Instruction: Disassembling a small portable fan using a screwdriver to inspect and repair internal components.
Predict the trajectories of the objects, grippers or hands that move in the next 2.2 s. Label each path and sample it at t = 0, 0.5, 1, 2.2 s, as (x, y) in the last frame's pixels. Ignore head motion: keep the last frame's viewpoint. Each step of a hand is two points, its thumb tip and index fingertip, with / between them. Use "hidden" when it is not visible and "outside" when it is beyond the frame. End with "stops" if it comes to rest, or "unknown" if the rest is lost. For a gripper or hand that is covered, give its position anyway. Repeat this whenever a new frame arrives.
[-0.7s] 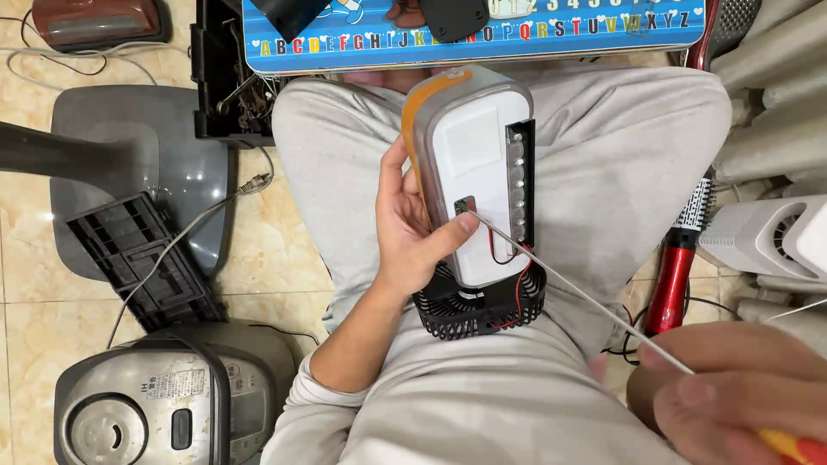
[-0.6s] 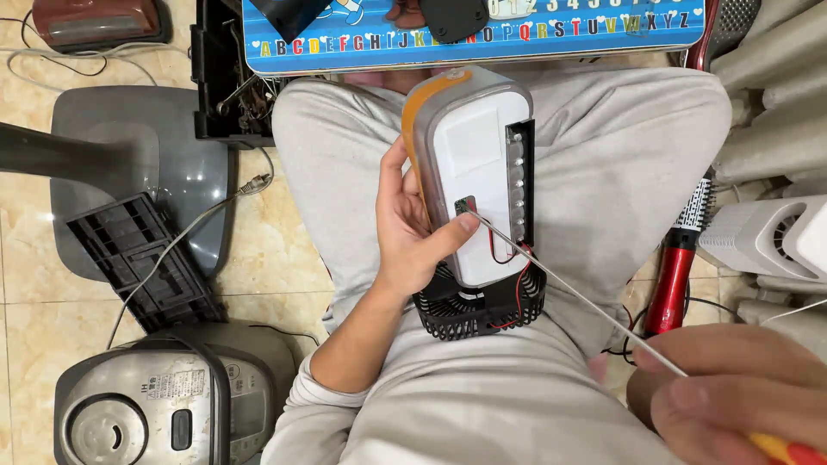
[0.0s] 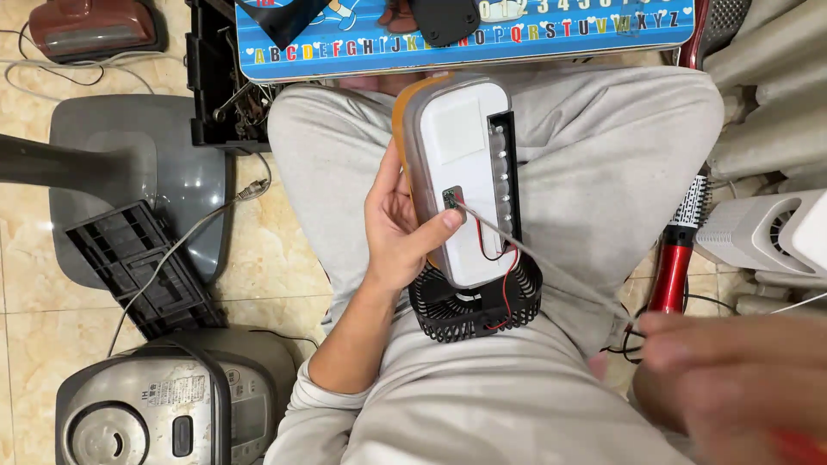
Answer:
long screwdriver with red and yellow handle: (653, 335) (644, 330) (671, 327) (635, 254)
left hand: (456, 222)/(411, 134) (453, 224)/(406, 132) (451, 219)/(398, 130) (434, 208)/(424, 135)
right hand: (765, 427)/(731, 380) (700, 441)/(705, 410) (765, 440)/(757, 383) (630, 322)/(682, 318)

